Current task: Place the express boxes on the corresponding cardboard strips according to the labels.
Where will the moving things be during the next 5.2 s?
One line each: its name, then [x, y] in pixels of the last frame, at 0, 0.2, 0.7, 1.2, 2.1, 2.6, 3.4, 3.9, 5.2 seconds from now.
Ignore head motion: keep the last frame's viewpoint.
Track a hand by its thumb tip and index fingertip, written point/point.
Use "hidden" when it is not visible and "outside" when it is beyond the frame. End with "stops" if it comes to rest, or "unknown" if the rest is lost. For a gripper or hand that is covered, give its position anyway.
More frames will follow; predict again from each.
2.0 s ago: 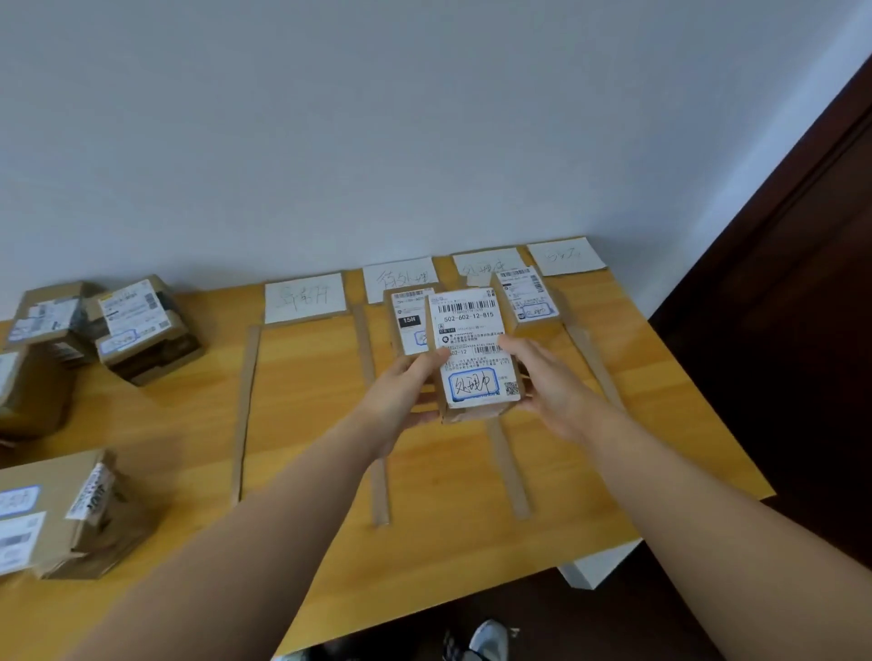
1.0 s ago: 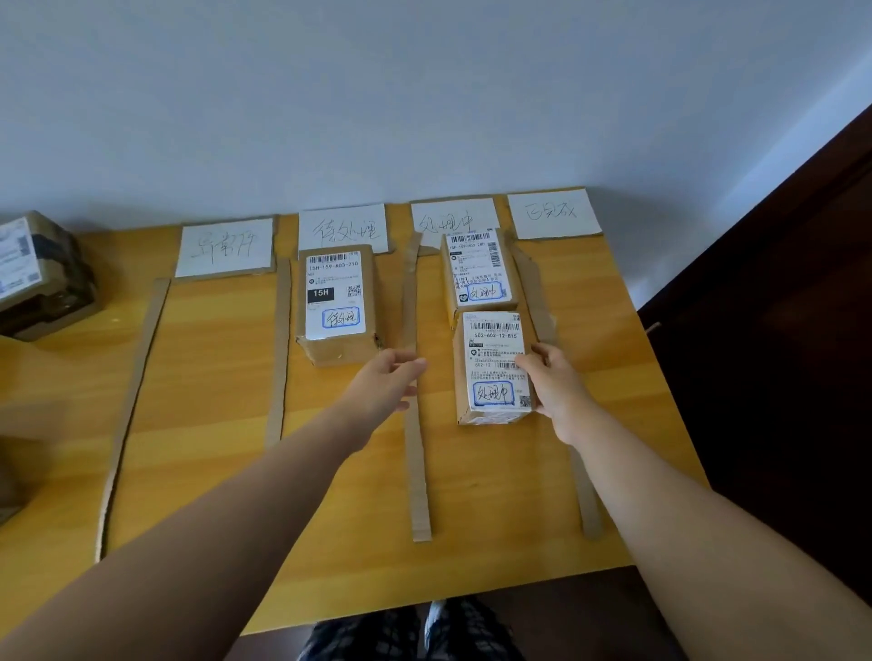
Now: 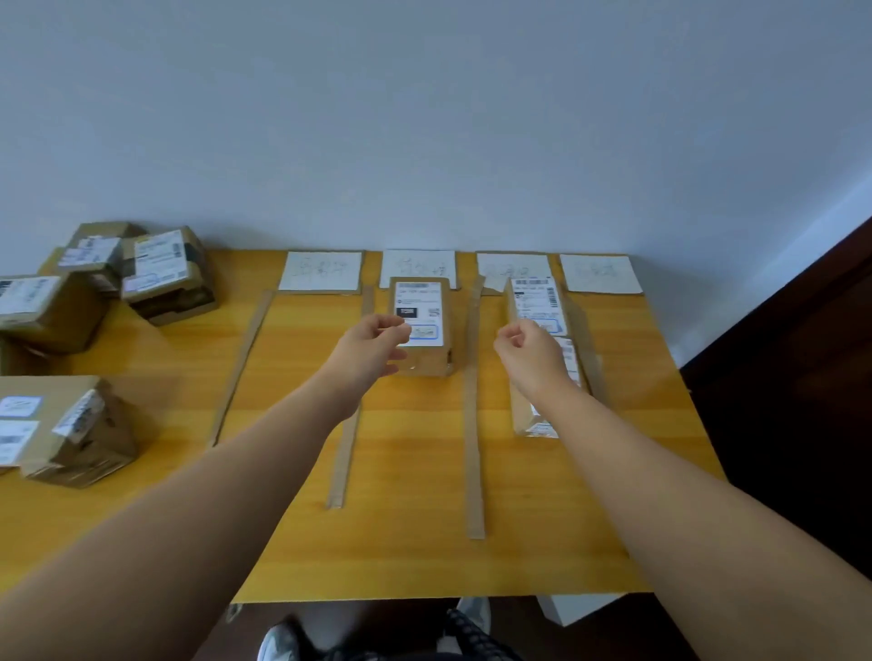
box with black tape: [169, 275] [169, 275] [169, 275] [169, 275] [172, 278] [154, 225] [126, 202] [186, 270] [412, 419]
left hand: [406, 325]/[404, 323] [298, 323]/[303, 321] [87, 304]/[104, 300] [85, 284]/[97, 284] [111, 264]/[134, 282] [69, 220]/[92, 230] [44, 203]/[86, 217] [122, 251]/[149, 257] [363, 402]/[368, 398]
right hand: [500, 336]/[497, 332] [400, 335]/[401, 332] [204, 317]/[209, 316] [177, 288]/[198, 284] [163, 263]/[193, 272] [143, 224]/[187, 238] [125, 207]/[163, 217] [186, 272]/[218, 274] [424, 410]/[439, 409]

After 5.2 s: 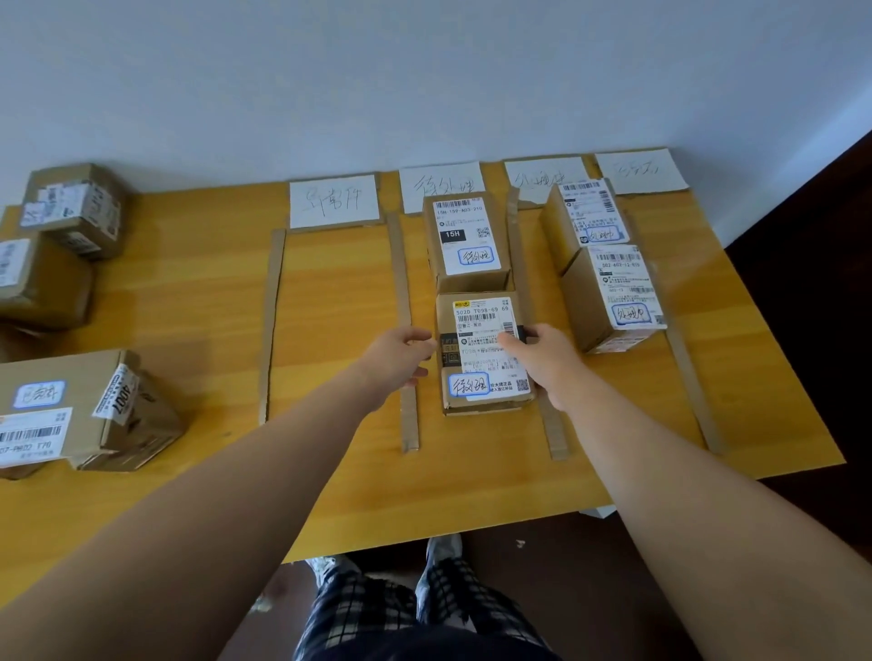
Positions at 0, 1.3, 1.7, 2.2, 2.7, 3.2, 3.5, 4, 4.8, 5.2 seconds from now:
wide flat cardboard box: [71, 412] [71, 412] [71, 412] [61, 406] [21, 309] [77, 274] [206, 281] [519, 288] [644, 242] [693, 229]
left hand: [434, 339]/[432, 334] [126, 299]/[141, 292] outside outside outside outside outside/[20, 264] [392, 251]/[407, 277] [601, 212]/[586, 233] [656, 183]/[642, 185]
right hand: [497, 339]/[507, 336] [283, 294]/[303, 269] [100, 379]/[129, 357] [98, 418]/[146, 404] [22, 342]/[95, 350] [67, 322]/[124, 336] [240, 334]/[251, 361] [663, 331]/[664, 340] [741, 247]/[754, 244] [801, 211]/[809, 208]

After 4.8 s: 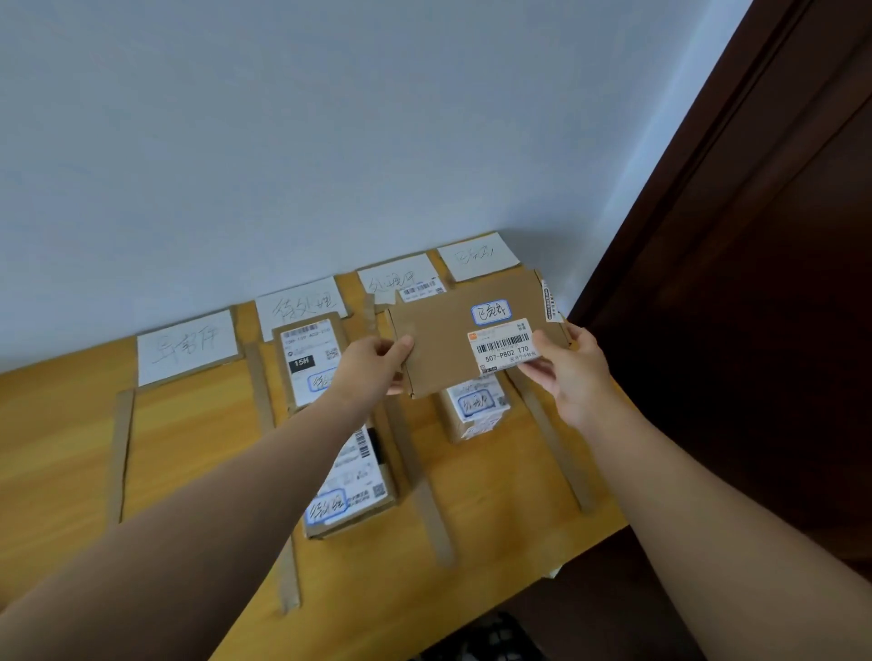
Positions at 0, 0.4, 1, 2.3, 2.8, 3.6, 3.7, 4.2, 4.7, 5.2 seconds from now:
wide flat cardboard box: [477, 331] [536, 292] [532, 296] [510, 293] [509, 287] [494, 293] stops
left hand: [408, 333]/[408, 348] [461, 288]/[456, 289] [495, 276]/[489, 276] [486, 268]/[480, 268] [457, 263]/[446, 260] outside outside outside outside outside
right hand: [533, 336]/[548, 326] [586, 283]/[594, 278] [578, 286]/[581, 282] [556, 273]/[572, 278] [540, 268]/[547, 255] [185, 411]/[206, 378] [136, 430]/[160, 395] [28, 482]/[59, 449] outside outside

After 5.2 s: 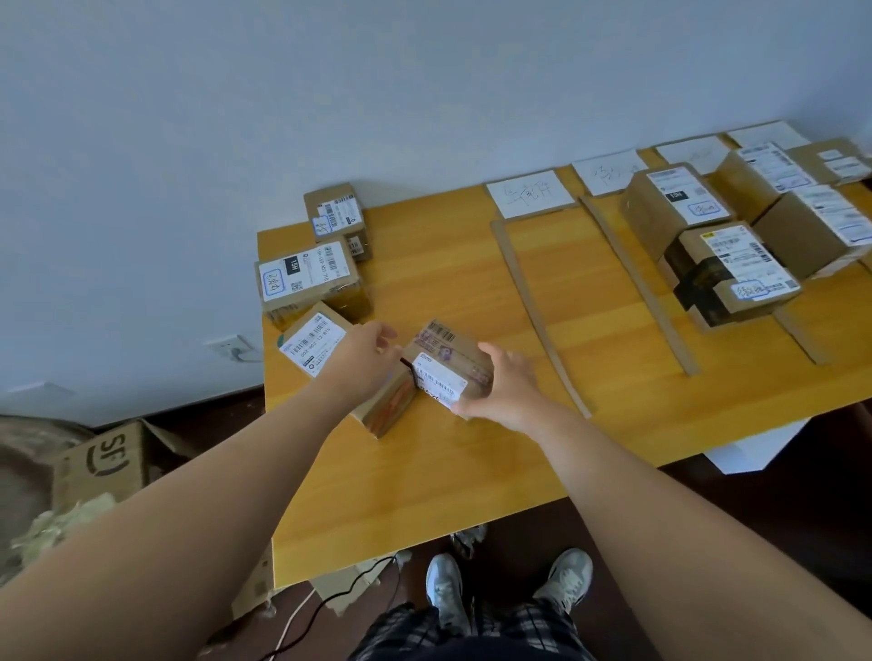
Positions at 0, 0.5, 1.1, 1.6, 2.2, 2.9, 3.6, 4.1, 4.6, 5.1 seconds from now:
small box marked 9586: [448, 367] [437, 360] [502, 256] [490, 250] [530, 275] [609, 207] [580, 211] [578, 215] [571, 224] [571, 224]
left hand: [398, 339]/[394, 330] [396, 341]/[393, 329] [447, 254]/[430, 246] [459, 233]/[427, 199] [496, 248]/[463, 241] [563, 201]/[573, 215] [527, 219]/[527, 217] [513, 207]/[510, 204] [419, 229]/[428, 219] [296, 323]/[310, 310]
right hand: [453, 406]/[481, 338] [446, 395]/[480, 332] [548, 249]/[538, 247] [531, 282]/[513, 271] [524, 264]/[525, 263] [571, 233]/[599, 208] [553, 225]/[579, 180] [567, 199]/[588, 165] [518, 247]/[522, 217] [420, 334]/[426, 300]

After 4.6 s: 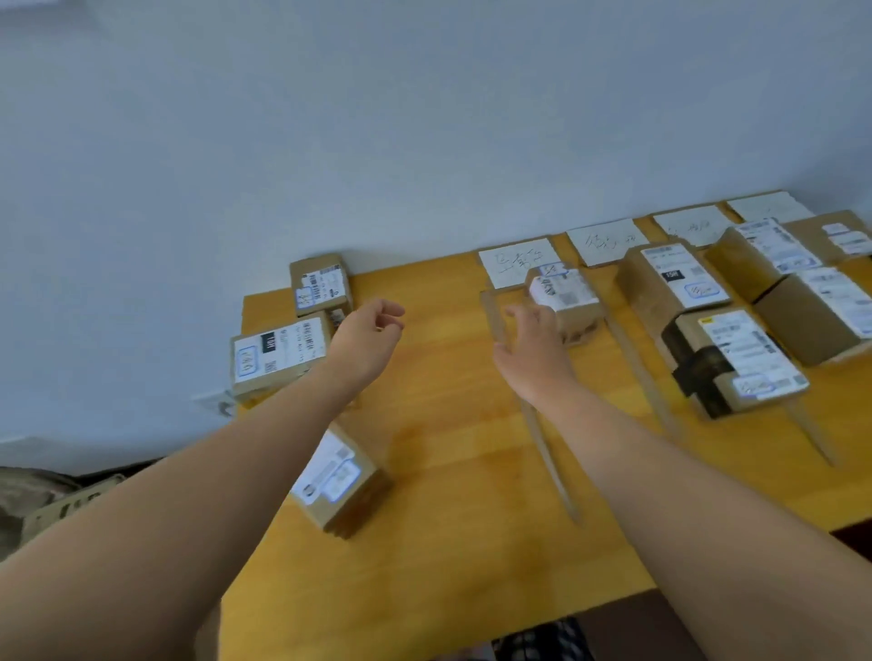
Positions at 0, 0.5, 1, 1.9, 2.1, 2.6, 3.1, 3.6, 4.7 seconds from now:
long box with orange tape: [331, 474] [331, 474] [306, 461] [297, 369] [281, 334] [303, 341] [461, 365] [801, 350] outside
left hand: [393, 323]/[404, 311] [253, 427]/[270, 410] [247, 474]/[261, 448] [278, 438]/[285, 386] [245, 384]/[266, 335] [236, 411]/[275, 331] [419, 409]/[410, 338] [779, 332]/[726, 345] outside/[826, 217]
right hand: [499, 339]/[505, 305] [386, 441]/[397, 399] [301, 525]/[362, 437] [279, 498]/[377, 392] [295, 395]/[327, 384] [338, 365]/[353, 371] [518, 372]/[509, 374] outside/[864, 355] outside

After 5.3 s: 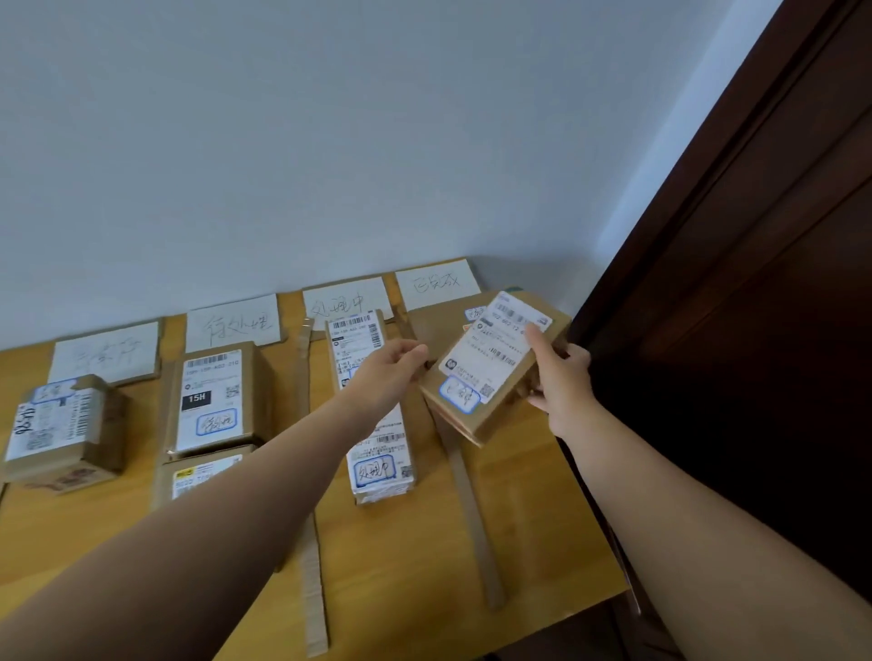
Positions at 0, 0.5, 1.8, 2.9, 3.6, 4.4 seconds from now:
long box with orange tape: [493, 363] [510, 372] [516, 379] hidden hidden hidden
left hand: [425, 346]/[429, 349] [429, 343]/[434, 345] [300, 351]/[298, 336] outside outside outside
right hand: [525, 330]/[547, 344] [535, 361]/[549, 385] [434, 359]/[430, 357] outside outside outside

